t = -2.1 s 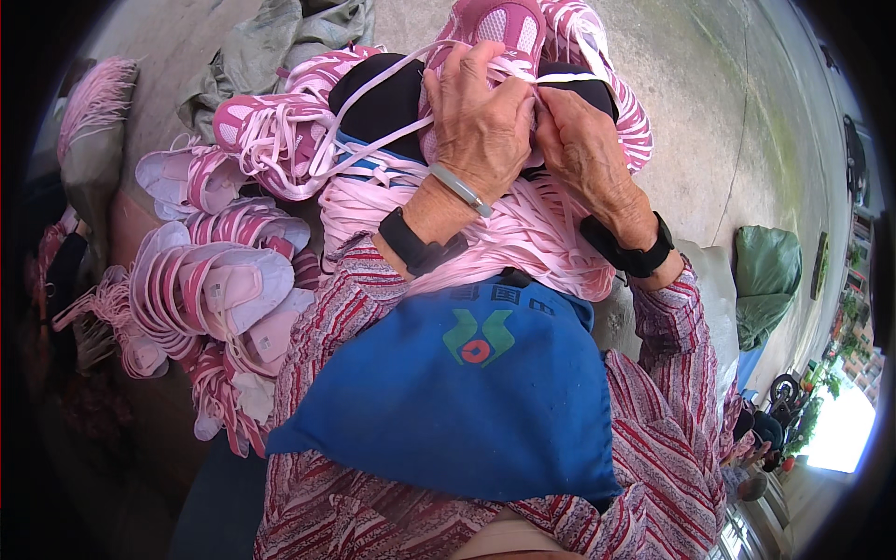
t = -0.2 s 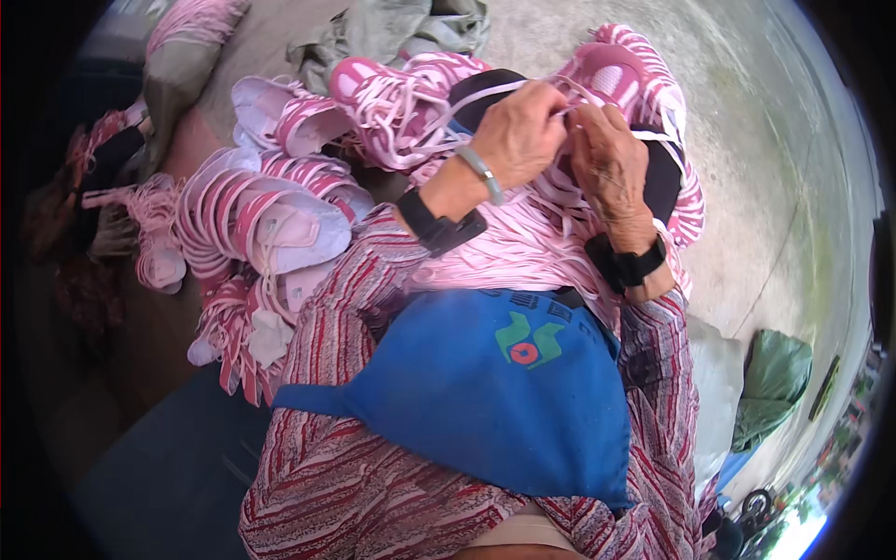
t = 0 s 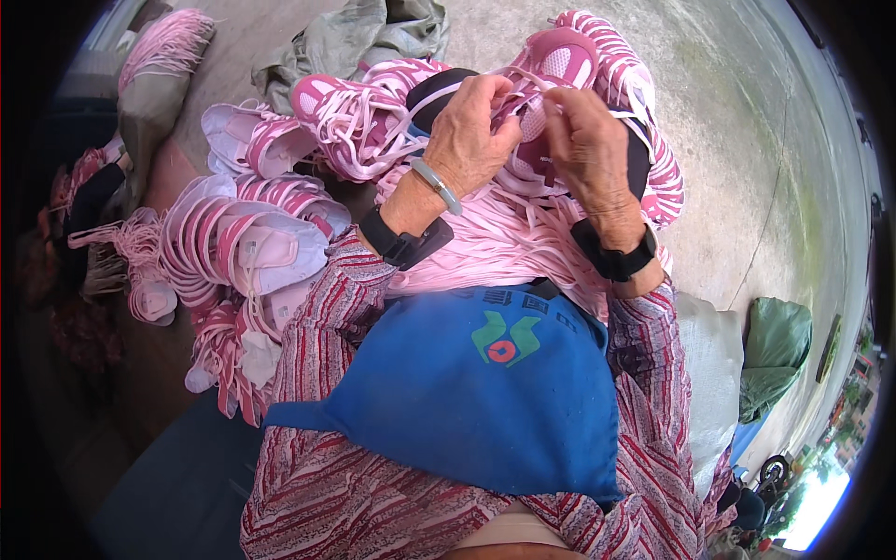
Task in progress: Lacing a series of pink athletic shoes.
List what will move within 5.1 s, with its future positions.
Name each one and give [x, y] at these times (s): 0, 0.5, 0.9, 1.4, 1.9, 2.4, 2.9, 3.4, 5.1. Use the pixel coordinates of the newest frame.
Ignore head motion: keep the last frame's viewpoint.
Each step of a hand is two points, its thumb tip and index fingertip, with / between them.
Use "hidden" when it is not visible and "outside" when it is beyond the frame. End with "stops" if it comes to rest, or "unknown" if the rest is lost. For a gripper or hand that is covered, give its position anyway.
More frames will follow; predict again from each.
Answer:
pink athletic shoe upper: [543, 105] [547, 101] [557, 125] [557, 125] [557, 125] [544, 130] [547, 122] [558, 115] [547, 121]
pale pink shoelace: [529, 87] [526, 91] [567, 143] [599, 197] [522, 154] [528, 166] [545, 153] [550, 145] [559, 158]
left hand: [510, 114]/[510, 94] [516, 109]/[500, 96] [602, 173]/[598, 205] [594, 355]/[576, 355] [540, 157]/[553, 183] [535, 210]/[523, 237] [564, 267]/[544, 262] [549, 111]/[545, 99] [589, 208]/[593, 233]
right hand: [546, 108]/[552, 101] [540, 135]/[547, 132] [619, 323]/[590, 331] [621, 222]/[600, 235] [544, 265]/[544, 256] [576, 124]/[581, 118] [548, 180]/[530, 180] [567, 183]/[551, 189] [572, 144]/[532, 147]

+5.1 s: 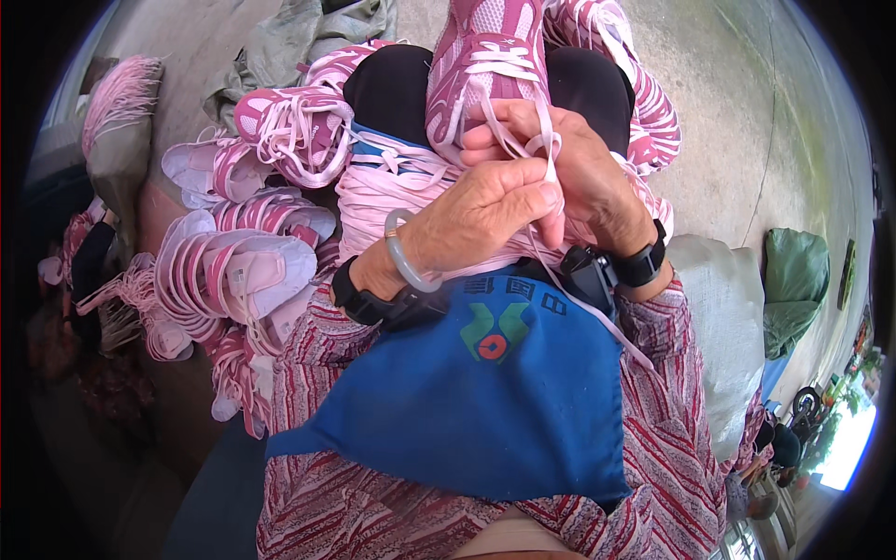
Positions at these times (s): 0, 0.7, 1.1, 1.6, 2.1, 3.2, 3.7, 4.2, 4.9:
pink athletic shoe upper: [490, 70] [490, 70] [490, 70] [490, 70] [490, 70] [490, 70] [490, 70] [501, 98] [505, 96]
pale pink shoelace: [511, 126] [478, 78] [490, 79] [492, 76] [490, 76] [497, 72] [497, 75] [499, 71] [502, 68]
left hand: [554, 183]/[566, 208] [175, 185]/[187, 218] [111, 284]/[112, 288] [108, 260]/[107, 246] [436, 119]/[439, 115] [450, 69]/[440, 61] [447, 77]/[443, 74] [460, 80]/[453, 71] [464, 86]/[459, 62]
right hand: [525, 105]/[481, 118] [656, 95]/[655, 110] [693, 43]/[695, 57] [665, 86]/[661, 91] [577, 129]/[560, 110] [566, 83]/[567, 77] [564, 88]/[564, 83] [551, 87]/[555, 79] [560, 103]/[557, 79]

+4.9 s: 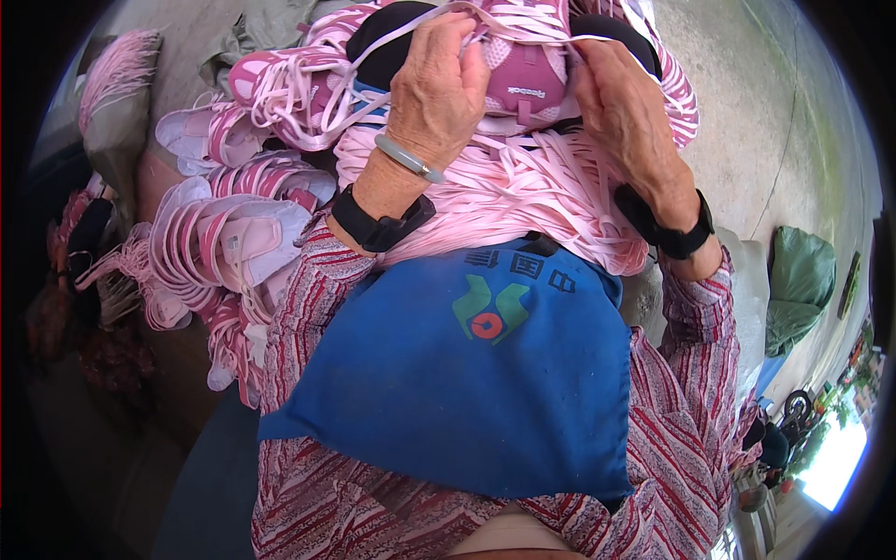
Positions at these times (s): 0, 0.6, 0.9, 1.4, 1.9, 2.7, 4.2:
pink athletic shoe upper: [524, 56] [513, 25] [504, 22] [507, 21] [522, 48] [519, 56] [535, 61]
pale pink shoelace: [521, 28] [511, 18] [500, 17] [499, 13] [529, 38] [533, 39] [541, 31]
left hand: [477, 45]/[474, 19] [492, 54]/[467, 25] [480, 48]/[465, 21] [461, 26]/[453, 17] [510, 88]/[524, 68] [498, 57]/[498, 44] [500, 59]/[515, 45]
right hand: [583, 70]/[581, 45] [570, 61]/[566, 52] [499, 94]/[489, 74] [482, 52]/[489, 34] [555, 85]/[552, 84] [593, 87]/[600, 75] [579, 63]/[577, 40]

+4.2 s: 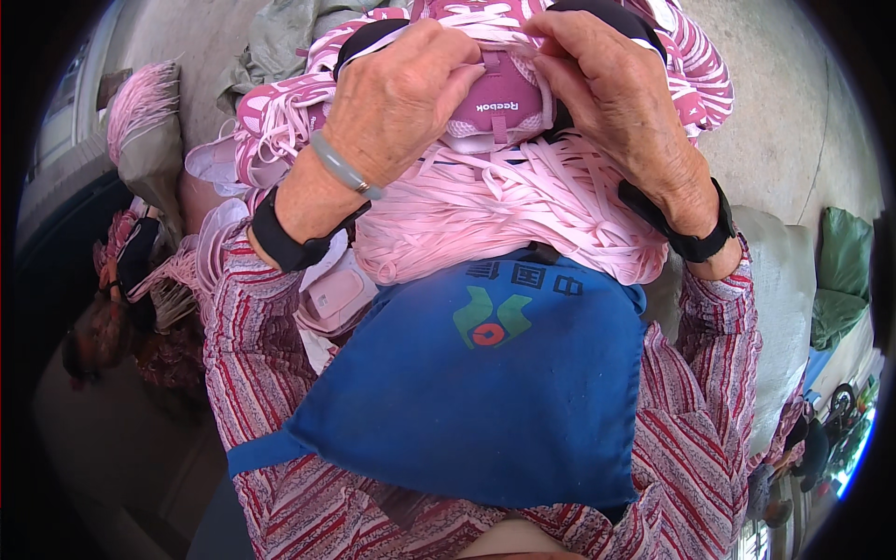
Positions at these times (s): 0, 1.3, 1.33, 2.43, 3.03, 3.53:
pink athletic shoe upper: [497, 70] [507, 79] [507, 78] [478, 54] [469, 58] [480, 59]
pale pink shoelace: [497, 35] [511, 48] [510, 48] [481, 29] [467, 35] [475, 22]
left hand: [466, 73]/[476, 55] [510, 72]/[511, 53] [512, 76]/[511, 59] [475, 60]/[466, 50] [467, 69]/[462, 58] [466, 65]/[449, 59]
right hand: [544, 62]/[534, 38] [540, 75]/[540, 62] [549, 73]/[543, 61] [536, 72]/[529, 58] [511, 81]/[491, 62] [496, 68]/[490, 59]

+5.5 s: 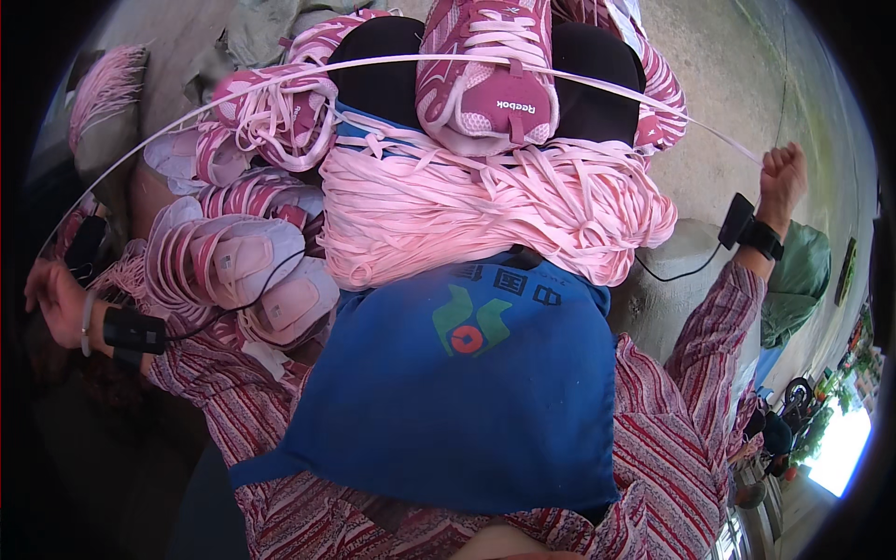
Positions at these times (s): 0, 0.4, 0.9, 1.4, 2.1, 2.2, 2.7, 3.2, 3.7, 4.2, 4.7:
pink athletic shoe upper: [487, 73] [487, 73] [487, 73] [487, 73] [487, 73] [487, 73] [487, 73] [487, 73] [497, 85] [498, 87] [479, 80]
pale pink shoelace: [497, 56] [491, 57] [495, 59] [490, 65] [501, 64] [497, 66] [499, 64] [504, 63] [502, 63] [503, 64] [487, 71]
right hand: [791, 134]/[788, 150] [613, 80]/[611, 65] [535, 111]/[530, 83] [539, 99]/[538, 78] [577, 104]/[566, 90] [575, 102]/[564, 88] [531, 85]/[534, 70] [544, 64]/[551, 82] [534, 95]/[545, 87] [578, 106]/[558, 89] [603, 93]/[608, 75]

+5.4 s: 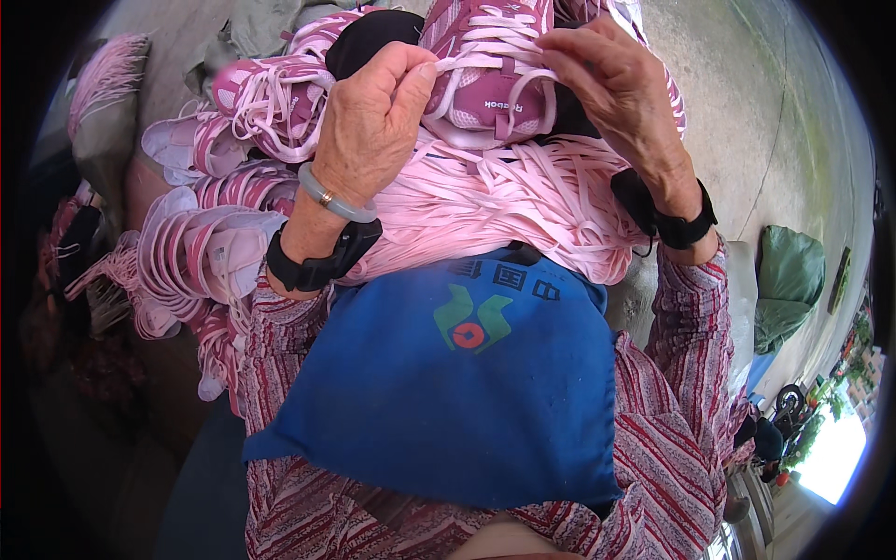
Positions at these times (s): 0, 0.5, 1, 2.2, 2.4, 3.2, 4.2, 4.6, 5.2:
pale pink shoelace: [496, 53] [489, 49] [496, 57] [489, 54] [497, 52] [490, 52] [511, 61] [520, 58] [520, 55]
left hand: [434, 69]/[434, 67] [426, 82]/[415, 61] [393, 97]/[390, 72] [420, 74]/[420, 61] [421, 75]/[420, 66] [425, 55]/[430, 43] [452, 66]/[443, 59] [464, 53]/[452, 52] [461, 57]/[455, 51]
right hand: [557, 60]/[555, 47] [543, 62]/[562, 53] [562, 95]/[559, 77] [570, 121]/[560, 98] [578, 117]/[567, 98] [564, 65]/[555, 48] [571, 81]/[566, 73] [576, 76]/[583, 84] [568, 106]/[578, 87]

